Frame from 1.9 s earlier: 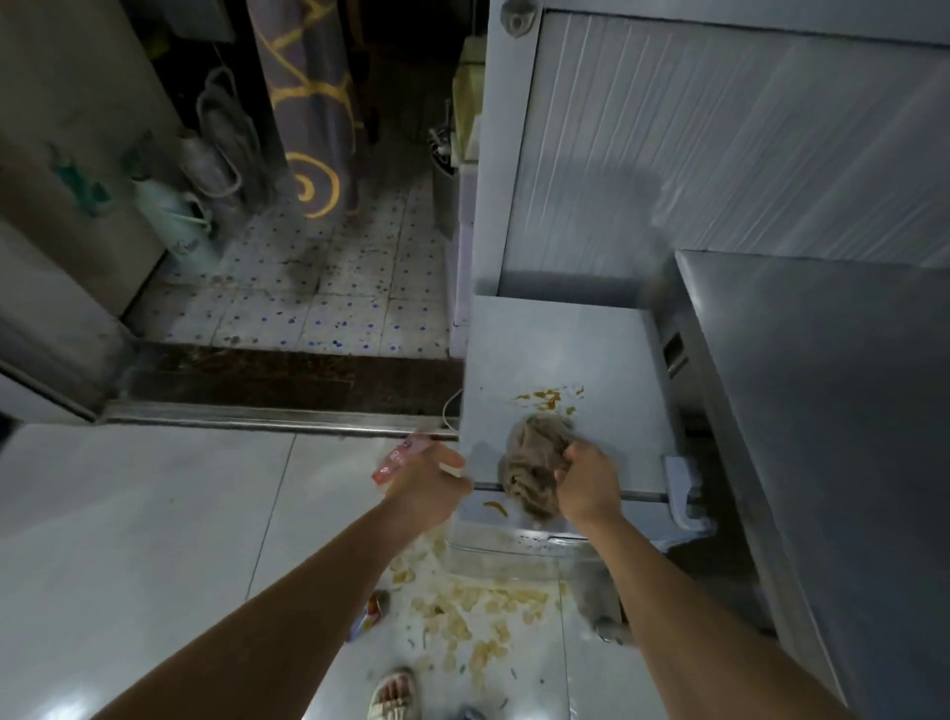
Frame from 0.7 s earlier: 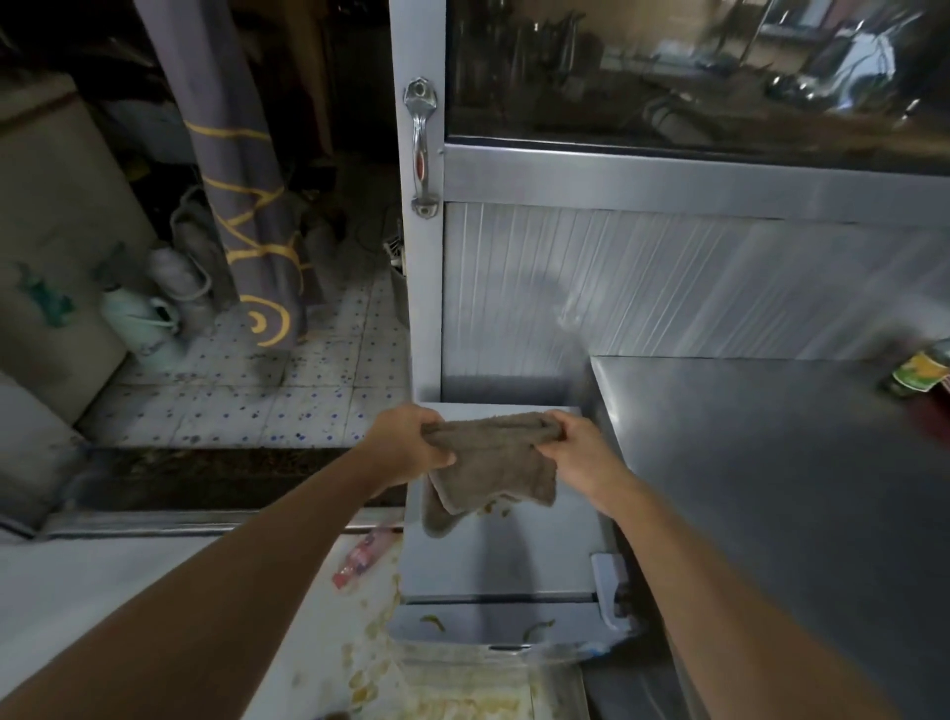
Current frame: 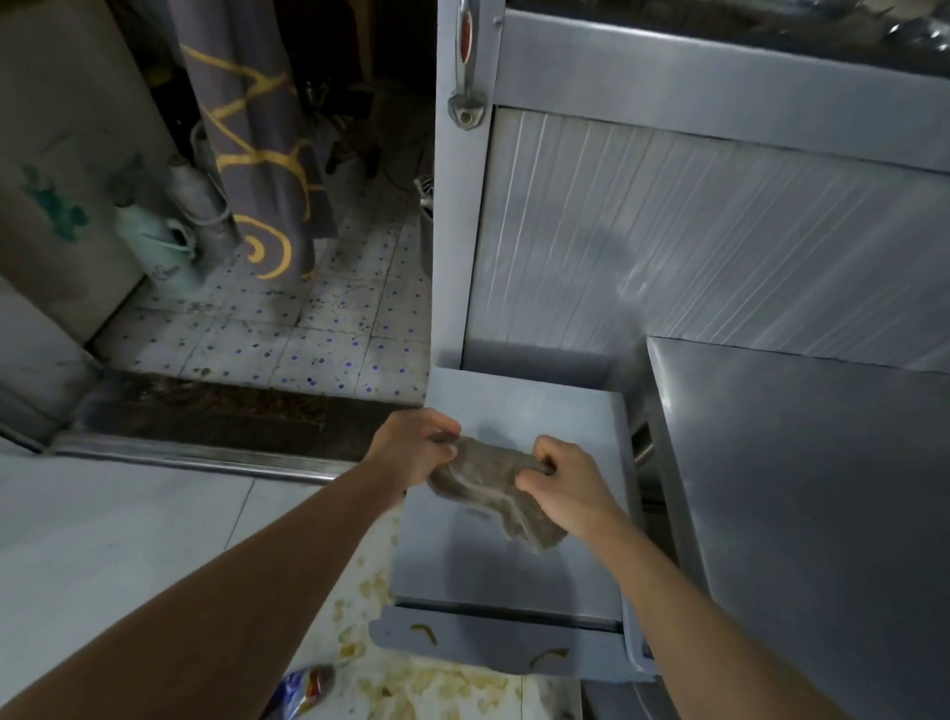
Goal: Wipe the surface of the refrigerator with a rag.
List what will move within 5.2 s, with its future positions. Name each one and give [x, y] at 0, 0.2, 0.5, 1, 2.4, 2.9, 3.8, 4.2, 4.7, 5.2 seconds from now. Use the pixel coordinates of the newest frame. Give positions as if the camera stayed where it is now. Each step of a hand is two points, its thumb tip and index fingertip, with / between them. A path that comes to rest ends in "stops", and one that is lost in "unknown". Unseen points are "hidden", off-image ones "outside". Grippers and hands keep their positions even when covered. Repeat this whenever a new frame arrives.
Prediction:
grey-brown rag: [496, 484] [485, 408] [449, 414] [445, 377] [593, 396] [614, 439] [539, 454] [491, 448] [462, 445] [460, 435]
left hand: [451, 455]/[459, 431] [413, 428]/[419, 399] [402, 436]/[399, 405] [422, 442]/[406, 414] [438, 435]/[450, 391] [441, 435]/[453, 393] [449, 523]/[437, 431] [449, 521]/[434, 432] [438, 540]/[413, 469] [428, 552]/[412, 473]
right hand: [521, 478]/[539, 477] [508, 414]/[504, 385] [448, 421]/[455, 389] [425, 386]/[420, 360] [576, 402]/[587, 377] [583, 460]/[603, 427] [519, 470]/[525, 431] [470, 470]/[469, 428] [435, 468]/[434, 429] [440, 456]/[440, 419]

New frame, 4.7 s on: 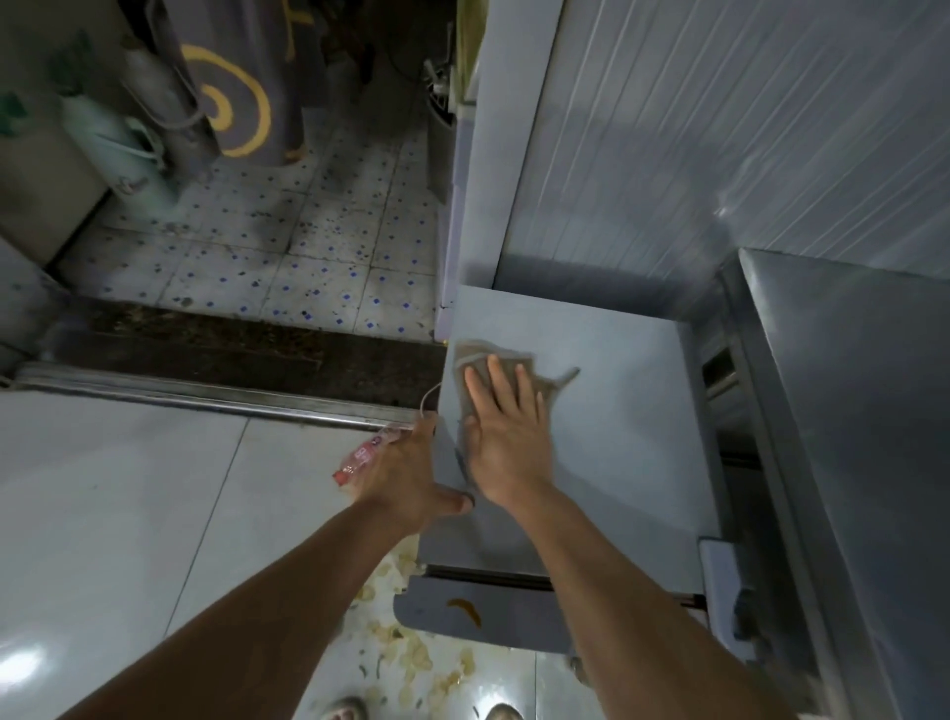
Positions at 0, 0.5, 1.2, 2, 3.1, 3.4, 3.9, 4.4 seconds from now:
grey-brown rag: [502, 383] [499, 371] [450, 337] [491, 439] [707, 513] [715, 577] [726, 581] [667, 562]
left hand: [473, 501]/[438, 411] [461, 516]/[437, 417] [412, 529]/[394, 469] [434, 509]/[415, 437] [495, 521]/[493, 462] [514, 556]/[532, 496] [491, 541]/[509, 503] [433, 548]/[456, 494]
right hand: [468, 411]/[466, 361] [473, 396]/[473, 350] [423, 380]/[432, 379] [477, 487]/[467, 435] [654, 540]/[695, 492] [656, 631]/[700, 562] [691, 623]/[714, 568] [636, 602]/[649, 547]

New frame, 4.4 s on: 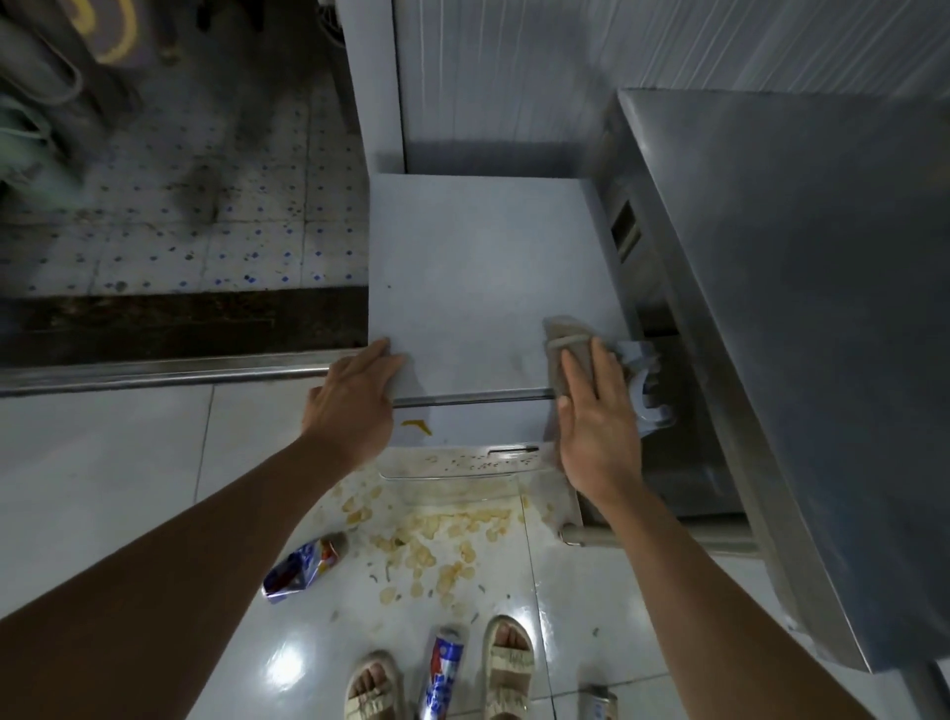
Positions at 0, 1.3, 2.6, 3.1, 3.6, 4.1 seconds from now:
grey-brown rag: [582, 358] [483, 402] [614, 362] [630, 395] [628, 416] [631, 439]
left hand: [383, 386]/[397, 344] [297, 435]/[317, 383] [418, 462]/[431, 395] [417, 468]/[427, 408] [430, 447]/[423, 409] [394, 450]/[400, 422]
right hand: [562, 394]/[567, 351] [459, 445]/[476, 397] [597, 395]/[607, 348] [599, 425]/[610, 385] [608, 440]/[638, 404] [595, 441]/[641, 429]

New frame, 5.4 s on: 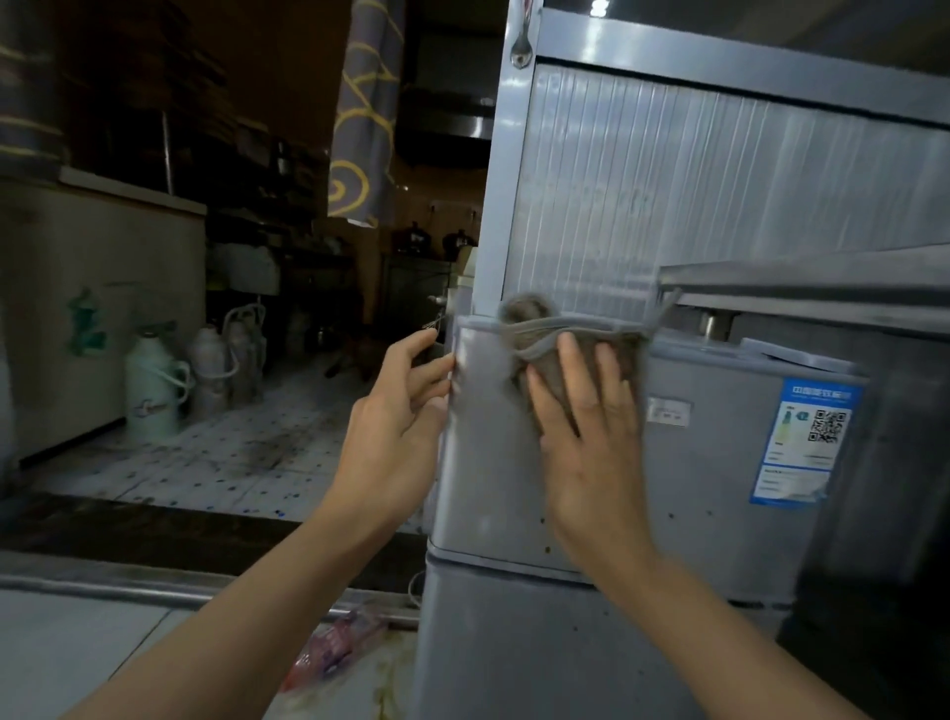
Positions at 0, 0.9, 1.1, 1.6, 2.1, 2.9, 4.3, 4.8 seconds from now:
grey-brown rag: [576, 350] [459, 464] [534, 338] [584, 436] [698, 464] [809, 456] [638, 552] [643, 582]
left hand: [438, 393]/[435, 321] [389, 464]/[390, 399] [404, 454]/[399, 387] [485, 463]/[431, 416] [476, 474]/[423, 429] [480, 477]/[429, 442] [470, 547]/[436, 520] [477, 546]/[443, 524]
right hand: [554, 426]/[537, 353] [490, 515]/[432, 479] [534, 396]/[497, 339] [593, 485]/[558, 426] [676, 512]/[680, 440] [771, 468]/[826, 420] [590, 583]/[615, 533] [611, 606]/[614, 576]

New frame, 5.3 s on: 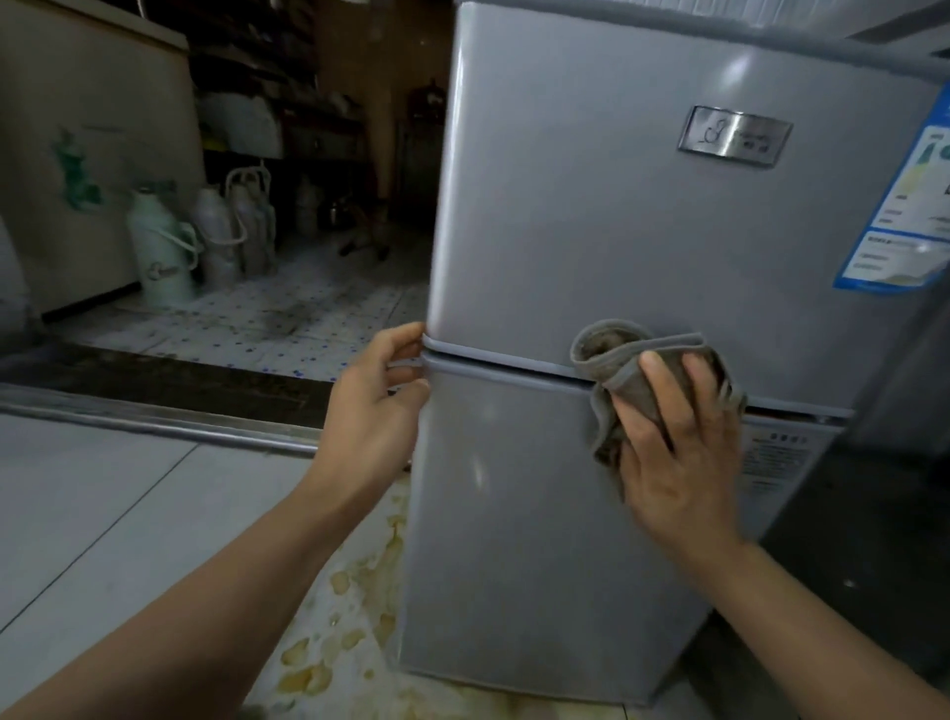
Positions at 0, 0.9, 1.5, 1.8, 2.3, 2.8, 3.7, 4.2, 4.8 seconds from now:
grey-brown rag: [653, 386] [424, 434] [571, 385] [570, 484] [768, 444] [724, 541] [725, 506] [577, 477] [463, 433]
left hand: [420, 382]/[440, 323] [347, 438]/[344, 384] [438, 430]/[412, 393] [481, 438]/[412, 404] [473, 440]/[408, 405] [483, 441]/[416, 406] [460, 513]/[414, 493] [464, 507]/[413, 491] [380, 575]/[398, 511]
right hand: [625, 418]/[619, 381] [453, 457]/[409, 431] [564, 421]/[522, 379] [571, 524]/[541, 476] [720, 457]/[777, 407] [702, 545]/[764, 528] [666, 500]/[730, 479] [545, 514]/[540, 468] [464, 463]/[430, 424]

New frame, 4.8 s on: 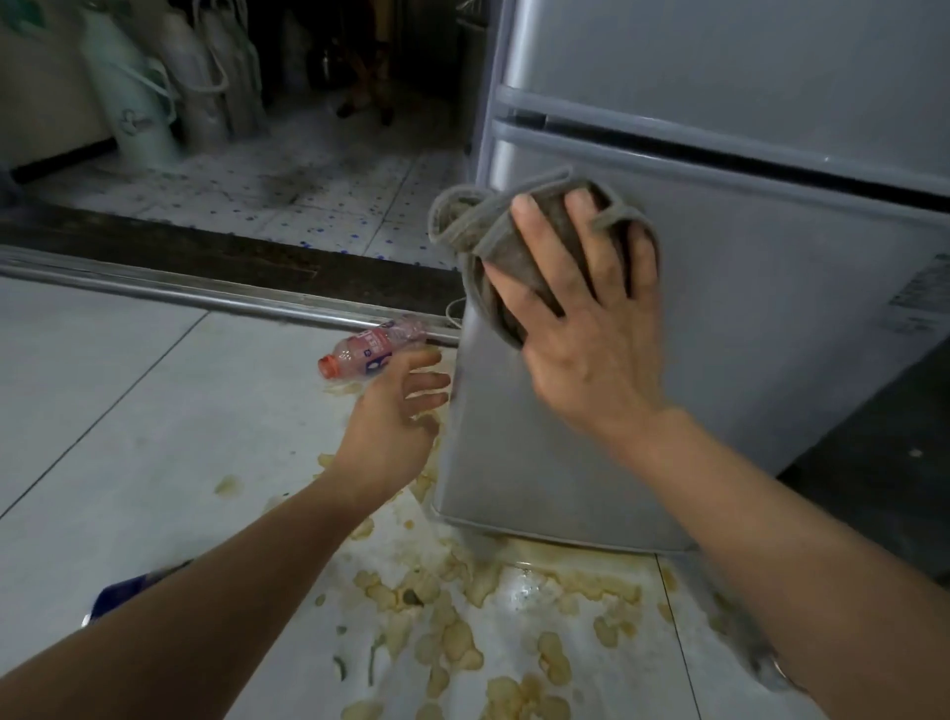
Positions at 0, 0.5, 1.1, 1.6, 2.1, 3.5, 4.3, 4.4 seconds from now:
grey-brown rag: [537, 249] [476, 406] [511, 364] [491, 386] [455, 491] [567, 447] [612, 492] [655, 453]
left hand: [426, 422]/[443, 357] [370, 438]/[376, 382] [388, 446]/[402, 387] [396, 450]/[397, 413] [379, 461]/[386, 432] [473, 423]/[446, 411] [466, 422]/[442, 412] [465, 421]/[442, 410]
right hand: [533, 292]/[496, 235] [449, 438]/[443, 416] [515, 386]/[475, 357] [498, 406]/[455, 375] [456, 525]/[418, 490] [577, 470]/[535, 448] [616, 531]/[582, 490] [637, 488]/[631, 441]

